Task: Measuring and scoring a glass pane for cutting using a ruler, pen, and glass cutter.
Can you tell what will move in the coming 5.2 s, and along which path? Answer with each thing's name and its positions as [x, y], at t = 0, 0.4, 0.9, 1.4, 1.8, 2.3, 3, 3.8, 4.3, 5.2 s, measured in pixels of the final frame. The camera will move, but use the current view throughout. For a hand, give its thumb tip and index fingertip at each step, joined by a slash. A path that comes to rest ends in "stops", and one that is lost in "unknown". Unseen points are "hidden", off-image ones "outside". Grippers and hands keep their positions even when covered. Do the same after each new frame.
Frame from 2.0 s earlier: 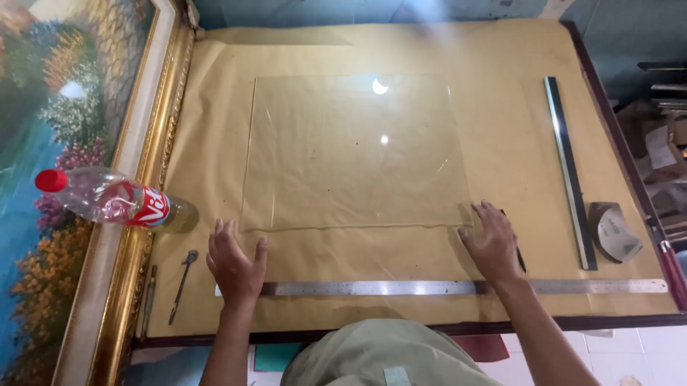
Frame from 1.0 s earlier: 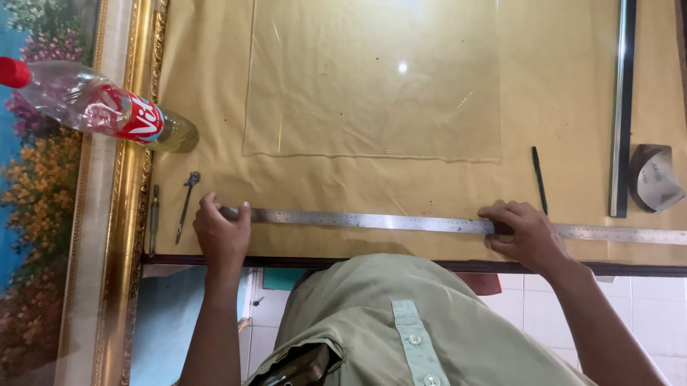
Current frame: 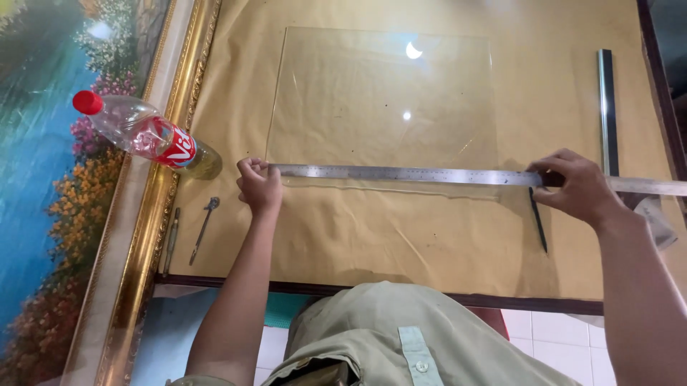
long steel ruler: [492, 177] [485, 177] [479, 176] [476, 177] stops
black pen: [538, 220] [538, 220] [538, 220] [530, 223] [525, 224] [530, 177] [536, 158] [414, 137] [412, 130] [413, 125]
left hand: [268, 171]/[260, 165] [291, 166]/[257, 165] stops
right hand: [538, 191]/[530, 169] [512, 190]/[510, 168] [504, 187]/[501, 169] [512, 195]/[516, 175] [519, 219]/[538, 211] [521, 189]/[518, 187] [534, 155]/[525, 142] [392, 152]/[402, 154] [399, 149]/[394, 141] [405, 144]/[401, 149]

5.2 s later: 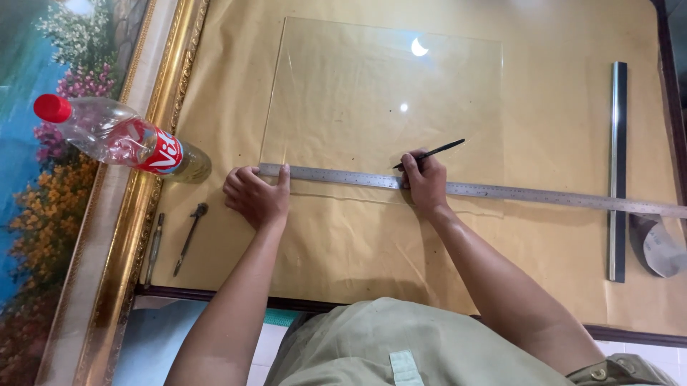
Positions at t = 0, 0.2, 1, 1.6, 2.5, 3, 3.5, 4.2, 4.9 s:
long steel ruler: [479, 191] [479, 190] [478, 190] [479, 190] [479, 190] [480, 191] [480, 191] [475, 190] [469, 162]
black pen: [429, 153] [430, 152] [417, 159] [417, 159] [413, 162] [414, 162] [415, 163] [454, 166] [455, 173]
left hand: [282, 174]/[254, 173] [282, 174]/[254, 173] [282, 174]/[255, 173] [282, 174]/[255, 173] [282, 174]/[255, 173] [282, 174]/[255, 173] [283, 174]/[255, 173] [282, 173]/[250, 172] [290, 144]/[256, 127]
right hand: [409, 154]/[404, 159] [409, 153]/[406, 158] [392, 163]/[393, 163] [391, 165]/[392, 165] [389, 166]/[391, 167] [390, 167]/[392, 168] [391, 168]/[392, 170] [442, 154]/[437, 148] [457, 171]/[449, 157]

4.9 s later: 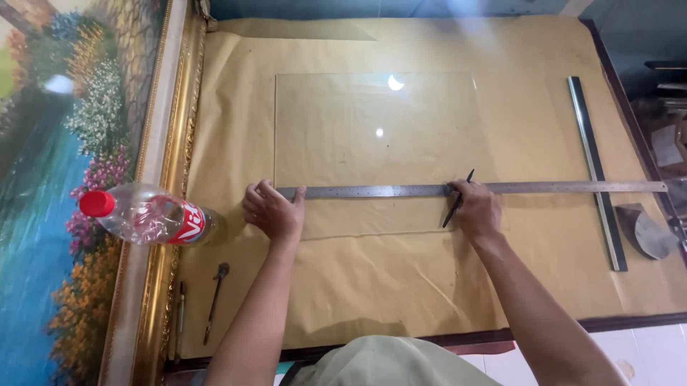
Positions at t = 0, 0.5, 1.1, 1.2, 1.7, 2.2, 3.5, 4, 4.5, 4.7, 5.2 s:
long steel ruler: [472, 189] [473, 121] [470, 84] [468, 82] [459, 82] stops
black pen: [458, 198] [451, 136] [447, 103] [445, 99] [408, 66] [409, 66] [402, 68] [401, 69] [399, 69] [399, 70] [408, 69]
left hand: [302, 195]/[269, 185] [300, 139]/[269, 131] [300, 104]/[278, 101] stops
right hand: [460, 197]/[450, 185] [446, 129]/[443, 126] [439, 96]/[439, 92] [440, 89]/[437, 86] [391, 62]/[385, 59] [392, 65]/[389, 70] [384, 68]/[384, 78] [385, 69]/[385, 80] [383, 71]/[383, 82] [383, 71]/[383, 82] [395, 62]/[392, 56]

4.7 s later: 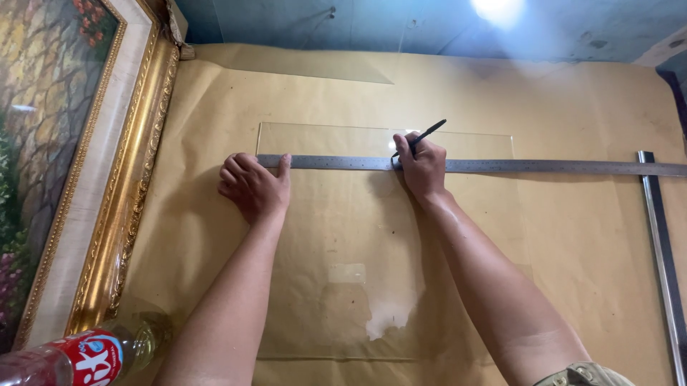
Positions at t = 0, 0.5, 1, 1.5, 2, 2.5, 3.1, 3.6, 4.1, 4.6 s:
long steel ruler: [494, 166] [494, 166] [493, 167] [493, 168] [493, 168] [496, 168] [493, 167] [495, 169] [496, 169] [509, 178]
black pen: [420, 137] [431, 142] [425, 134] [421, 136] [419, 137] [447, 133] [427, 136] [425, 138] [452, 134] [545, 176]
right hand: [398, 137]/[397, 150] [415, 131]/[412, 122] [405, 136]/[399, 148] [401, 140]/[397, 149] [401, 139]/[396, 149] [421, 132]/[417, 126] [404, 148]/[399, 147] [405, 149]/[398, 147] [424, 133]/[420, 129] [538, 186]/[528, 170]

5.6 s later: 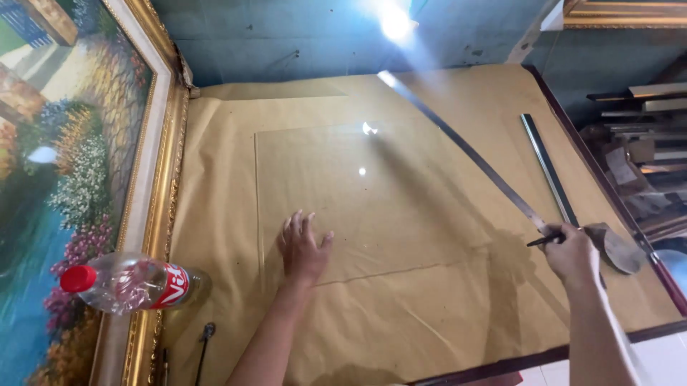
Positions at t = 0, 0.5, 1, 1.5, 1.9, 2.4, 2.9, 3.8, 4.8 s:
long steel ruler: [515, 199] [550, 227] outside stops
black pen: [550, 238] [537, 241] [441, 219] [444, 238] [544, 268] [562, 265] [562, 265] [562, 265] hidden
black and silver frame strip: [551, 177] [551, 177] [551, 177] [551, 177] [551, 177] [545, 181] [518, 173] [362, 211] [350, 363]
thin stick with swab tip: [203, 356] [203, 356] [203, 356] [203, 356] [203, 356] [203, 356] [203, 356] [203, 356] [238, 250]
clear plastic bottle with red label: [142, 284] [142, 284] [142, 284] [142, 284] [142, 284] [142, 284] [142, 284] [142, 284] [159, 272]
left hand: [330, 235]/[312, 216] [341, 244]/[320, 218] [344, 247]/[322, 222] [344, 262]/[323, 236] [385, 285]/[373, 252] [543, 295]/[535, 262] [521, 276]/[505, 248] [322, 288]/[308, 268] [164, 323]/[108, 331]
right hand: [544, 244]/[543, 231] [535, 236]/[542, 233] [434, 214]/[433, 199] [435, 235]/[435, 220] [546, 274]/[542, 263] [594, 265]/[590, 242] [534, 240]/[532, 238] [366, 287]/[379, 259] [240, 307]/[226, 302]

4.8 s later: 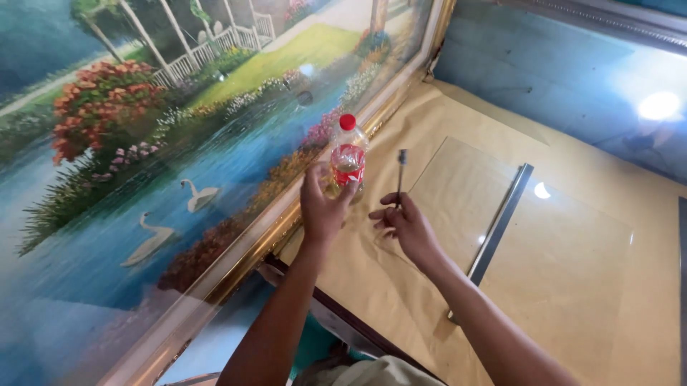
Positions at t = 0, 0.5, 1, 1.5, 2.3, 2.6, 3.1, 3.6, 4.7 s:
thin stick with swab tip: [399, 184] [366, 125] [382, 154] [397, 153] [435, 141] [448, 170] [455, 175] [469, 185] [425, 150]
clear plastic bottle with red label: [347, 163] [360, 164] [347, 217] [330, 237] [351, 193] [376, 187] [375, 172] [384, 177] [366, 182]
red bottle cap: [348, 122] [374, 135] [391, 162] [392, 163] [367, 216] [370, 217] [375, 219] hidden [373, 217]
left hand: [355, 179]/[327, 161] [381, 176]/[346, 146] [368, 235]/[362, 177] [344, 250]/[357, 207] [365, 208]/[352, 163] [390, 198]/[397, 150] [394, 180]/[421, 148] [410, 189]/[437, 159] [385, 193]/[384, 144]
right hand: [389, 211]/[382, 202] [356, 141]/[384, 149] [382, 169]/[385, 169] [394, 177]/[384, 156] [458, 143]/[452, 142] [467, 162]/[453, 162] [475, 174]/[473, 170] [491, 182]/[486, 184] [448, 134]/[438, 140]

